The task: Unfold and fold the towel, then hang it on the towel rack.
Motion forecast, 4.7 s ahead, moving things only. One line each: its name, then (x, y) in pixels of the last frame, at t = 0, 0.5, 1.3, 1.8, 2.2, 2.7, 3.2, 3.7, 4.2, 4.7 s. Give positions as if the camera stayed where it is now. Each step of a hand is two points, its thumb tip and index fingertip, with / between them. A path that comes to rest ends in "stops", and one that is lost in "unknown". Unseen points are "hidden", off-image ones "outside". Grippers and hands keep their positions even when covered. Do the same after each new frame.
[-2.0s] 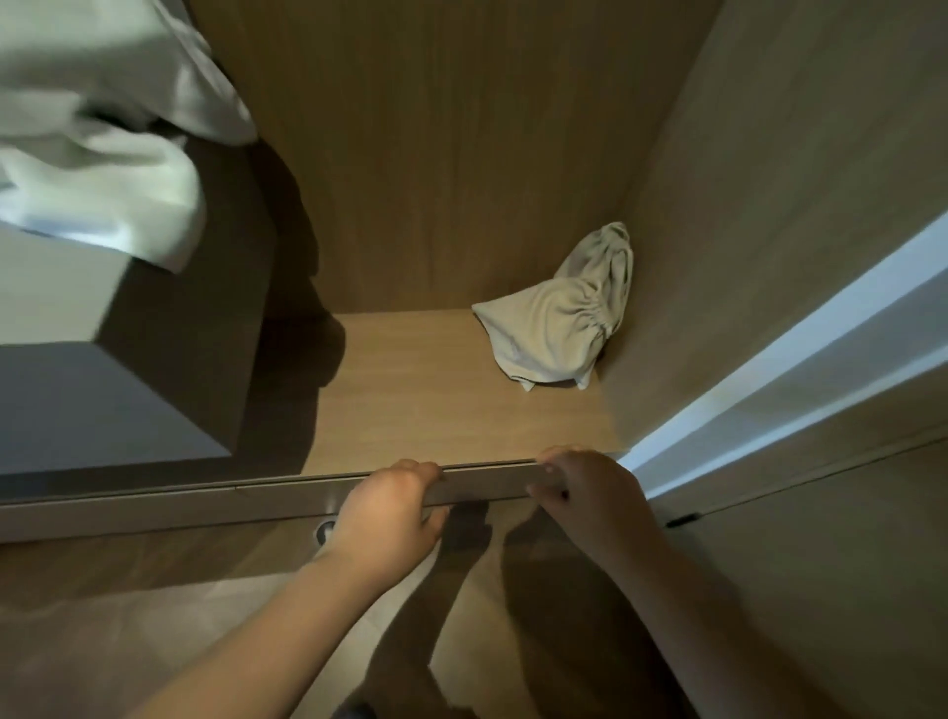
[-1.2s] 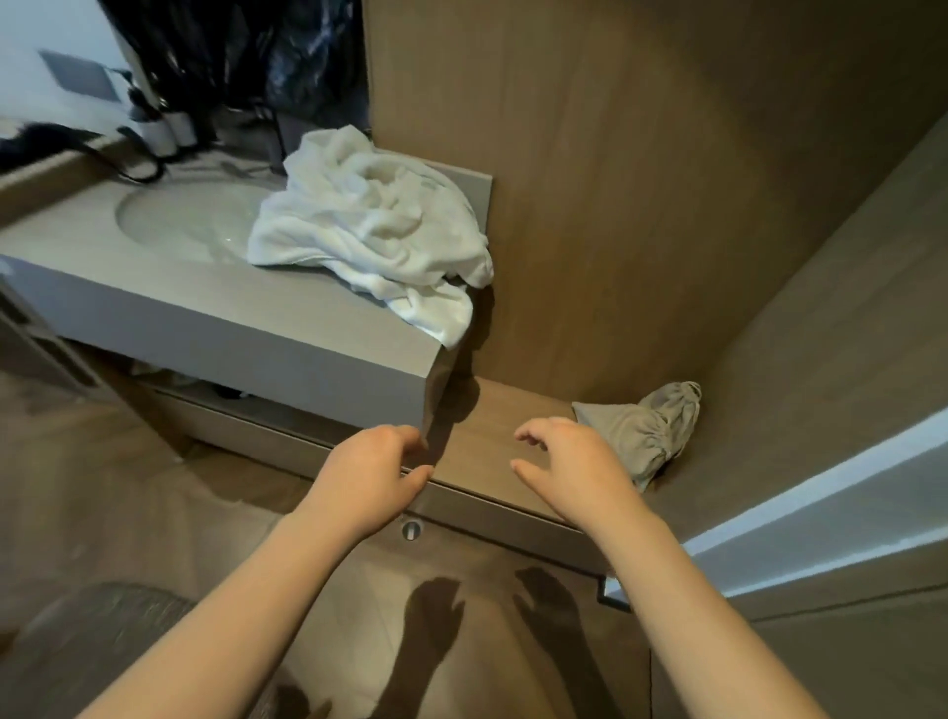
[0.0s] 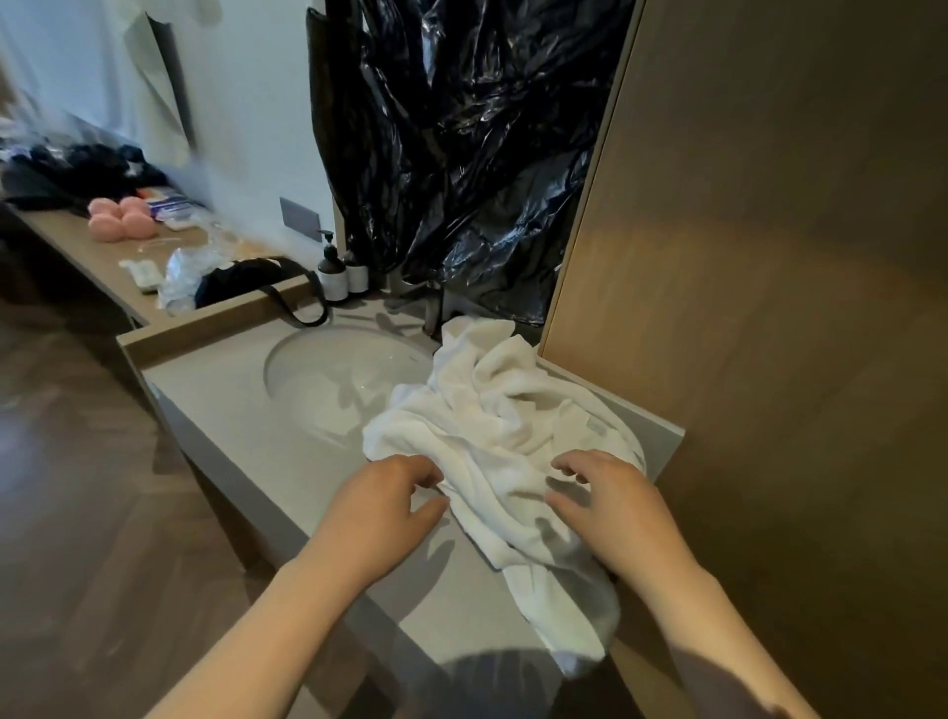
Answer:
white towel: (518, 460) (518, 460) (518, 460) (535, 501) (554, 442) (541, 459) (525, 449) (560, 437) (552, 463) (550, 474)
left hand: (444, 492)/(445, 473) (470, 427)/(472, 413) (466, 454)/(466, 448) (469, 415)/(460, 420) (521, 310)/(518, 317) (509, 324)/(490, 337) (534, 314)/(541, 317) (502, 288)/(491, 306) (534, 303)/(525, 320) (543, 326)/(547, 324)
right hand: (544, 487)/(547, 454) (546, 452)/(555, 431) (541, 482)/(557, 467) (589, 445)/(600, 419) (671, 329)/(685, 295) (627, 379)/(640, 371) (541, 364)/(548, 375) (658, 319)/(660, 370) (642, 359)/(634, 373) (626, 344)/(624, 386)

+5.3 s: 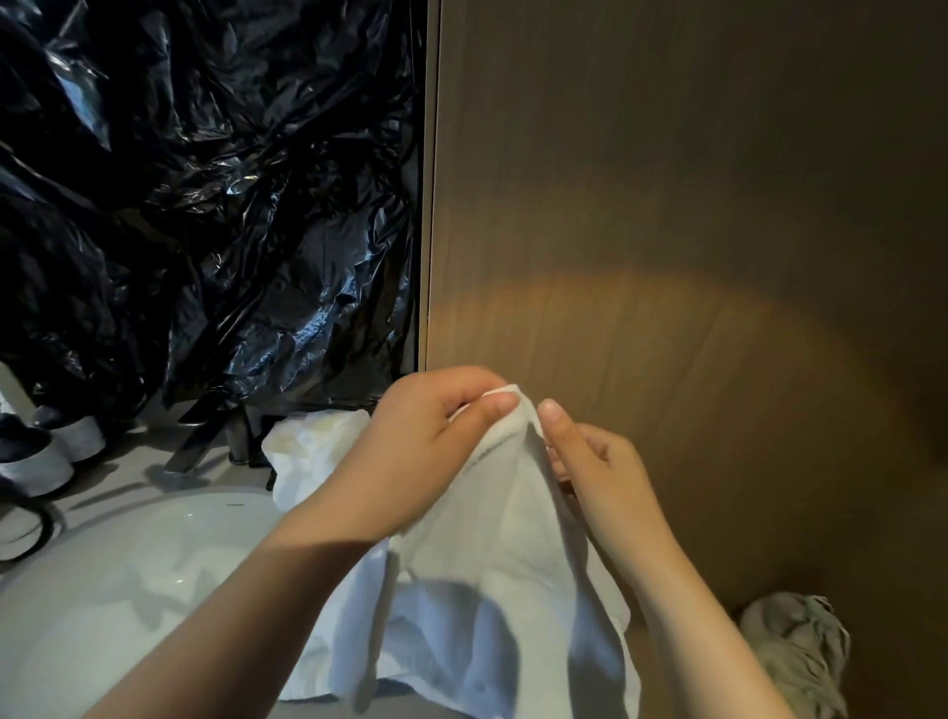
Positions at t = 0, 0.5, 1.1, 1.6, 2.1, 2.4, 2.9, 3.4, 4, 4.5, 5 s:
white towel: (496, 563) (516, 546) (482, 539) (503, 576) (531, 581) (508, 602) (498, 614) (508, 613) (487, 615) (486, 614) (486, 622)
left hand: (508, 387)/(510, 423) (485, 424)/(496, 420) (405, 379)/(417, 399) (465, 487)/(462, 495) (482, 483)/(482, 494) (462, 490)/(464, 504) (458, 538)/(457, 546) (447, 552)/(454, 559) (433, 541)/(451, 533) (434, 518)/(448, 508) (456, 513)/(468, 510)
right hand: (540, 407)/(573, 478) (568, 402)/(569, 436) (563, 412)/(590, 460) (589, 498)/(585, 502) (627, 464)/(620, 493) (601, 492)/(588, 490) (541, 590)/(524, 521) (560, 568)/(564, 580) (500, 579)/(501, 572) (516, 546)/(512, 563) (486, 504)/(478, 509)

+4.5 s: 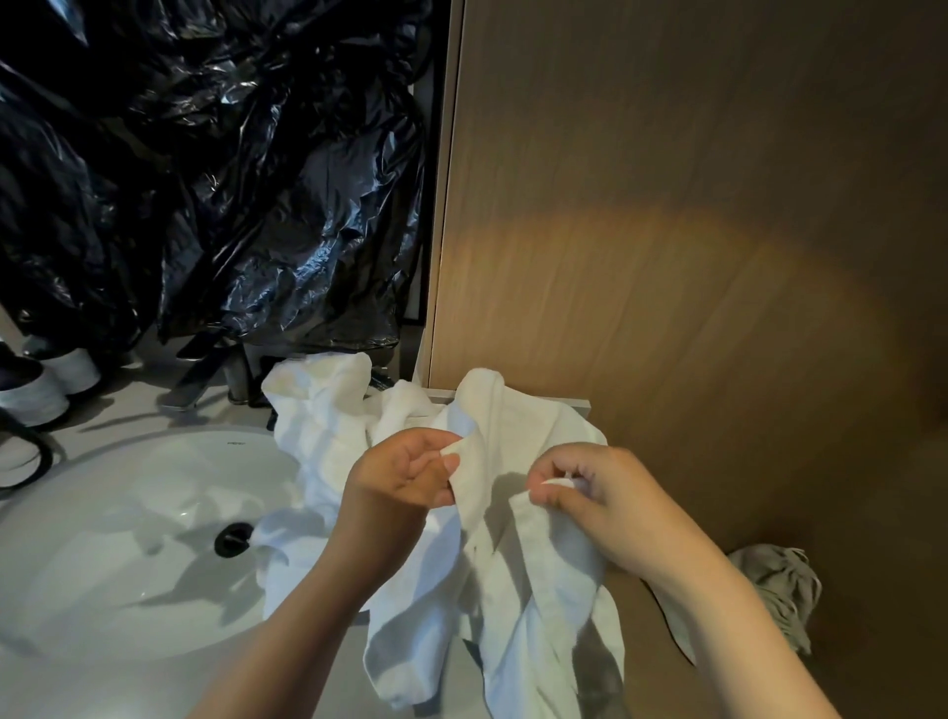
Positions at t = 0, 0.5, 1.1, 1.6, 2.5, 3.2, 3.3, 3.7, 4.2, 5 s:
white towel: (496, 549) (498, 555) (497, 551) (474, 462) (439, 455) (494, 429) (492, 427) (477, 414) (520, 258) (481, 386)
left hand: (445, 456)/(459, 448) (469, 452)/(482, 449) (467, 447)/(489, 427) (432, 278)/(459, 249) (378, 235)/(407, 219) (350, 219)/(374, 211) (352, 217)/(376, 206) (323, 208)/(354, 190) outside (301, 161)/(322, 154)
right hand: (528, 486)/(524, 501) (500, 443)/(494, 447) (497, 431)/(502, 438) (506, 325)/(517, 359) (576, 399)/(590, 438) (646, 322)/(667, 334) (651, 313)/(681, 323) (662, 303)/(687, 315) (765, 45)/(800, 103) (633, 223)/(676, 260)

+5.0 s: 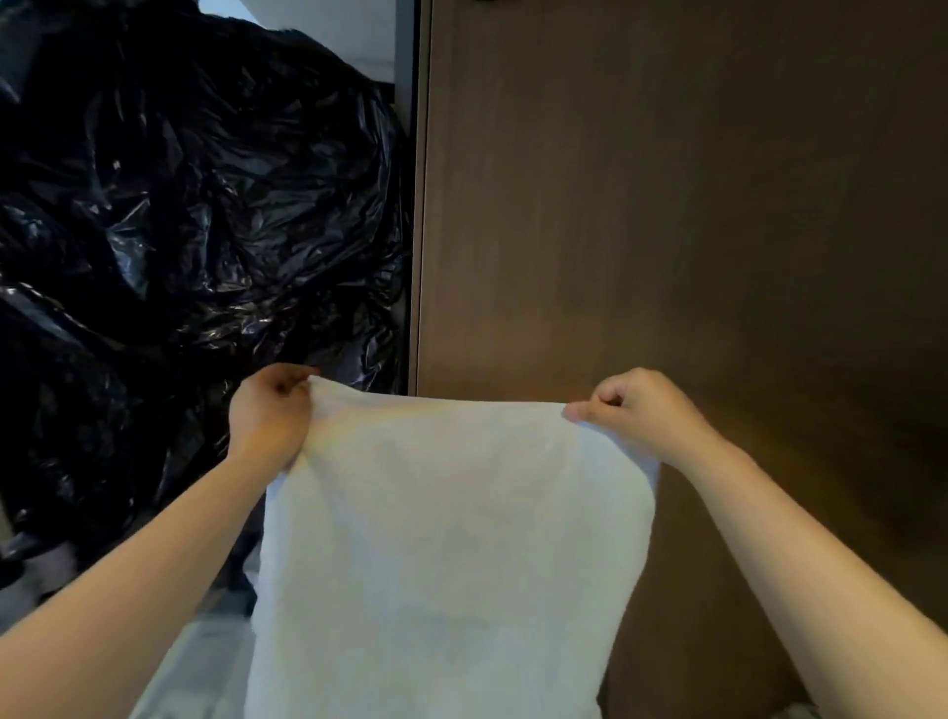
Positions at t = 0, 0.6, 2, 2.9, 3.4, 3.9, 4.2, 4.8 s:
white towel: (452, 556) (428, 643) (435, 668) (493, 607) (528, 607) (516, 625) (511, 615) (517, 555)
left hand: (301, 377)/(317, 370) (353, 464)/(355, 460) (434, 543)/(428, 526) (409, 526)/(407, 548) (416, 571)/(412, 577) (377, 571)/(349, 587) (349, 533)/(359, 534) (346, 405)/(349, 432)
right hand: (560, 406)/(602, 430) (540, 497)/(538, 490) (470, 481)/(460, 491) (576, 376)/(566, 389) (627, 381)/(615, 386) (641, 403)/(632, 407) (657, 399)/(646, 402) (721, 392)/(706, 399)

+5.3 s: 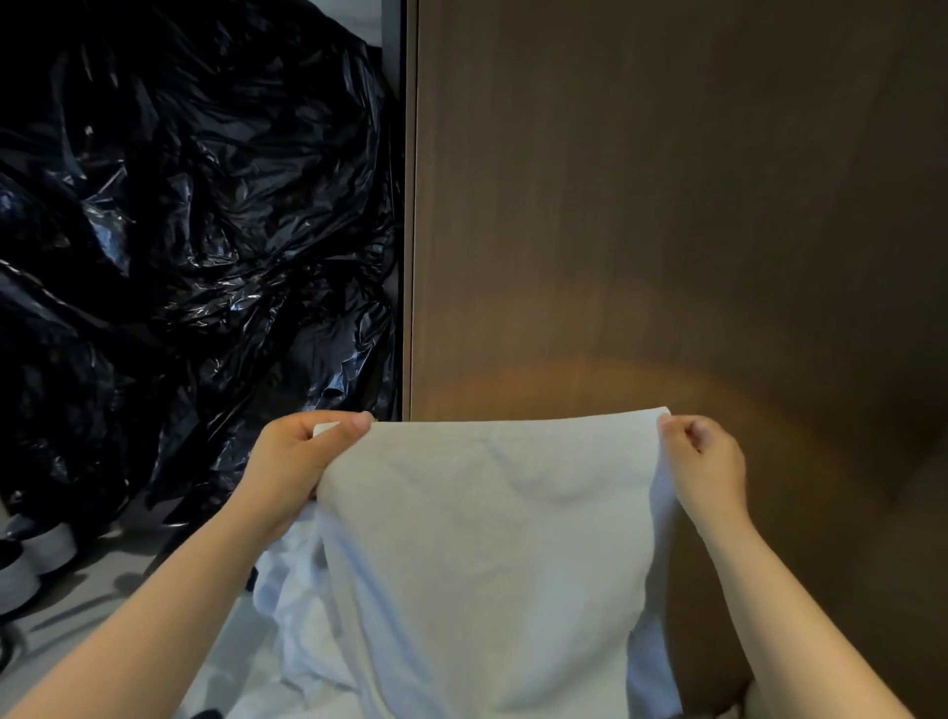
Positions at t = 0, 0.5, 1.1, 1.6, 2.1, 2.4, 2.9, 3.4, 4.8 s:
white towel: (496, 563) (487, 602) (485, 638) (490, 639) (516, 616) (555, 551) (584, 605) (573, 611) (540, 507)
left hand: (367, 414)/(374, 422) (421, 464)/(426, 451) (473, 517)/(457, 493) (458, 538)/(453, 531) (496, 558)/(473, 588) (499, 454)/(510, 445) (479, 571)/(452, 600) (410, 607)/(407, 632) (342, 386)/(362, 398)
right hand: (668, 414)/(660, 431) (641, 479)/(639, 483) (498, 506)/(479, 488) (493, 502)/(487, 513) (562, 452)/(543, 463) (628, 367)/(615, 380) (654, 375)/(641, 387) (670, 386)/(660, 400) (780, 305)/(758, 318)

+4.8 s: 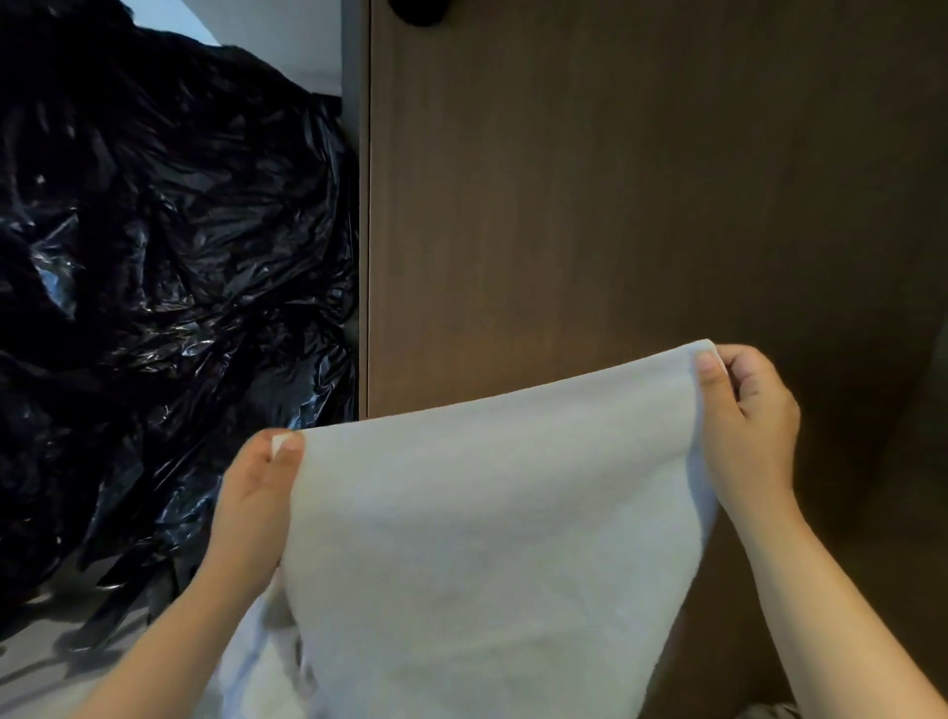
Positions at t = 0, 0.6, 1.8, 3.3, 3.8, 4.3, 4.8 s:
white towel: (489, 556) (452, 563) (458, 619) (400, 688) (401, 687) (404, 670) (393, 612)
left hand: (290, 435)/(311, 447) (262, 411)/(266, 431) (286, 457)/(294, 480) (372, 530)/(395, 526) (378, 529)/(401, 517) (371, 523)/(374, 488) (313, 447)/(318, 419)
right hand: (707, 352)/(689, 363) (664, 397)/(653, 407) (650, 456)/(644, 484) (408, 536)/(412, 533) (407, 533)/(405, 523) (436, 512)/(431, 516) (483, 460)/(496, 465)

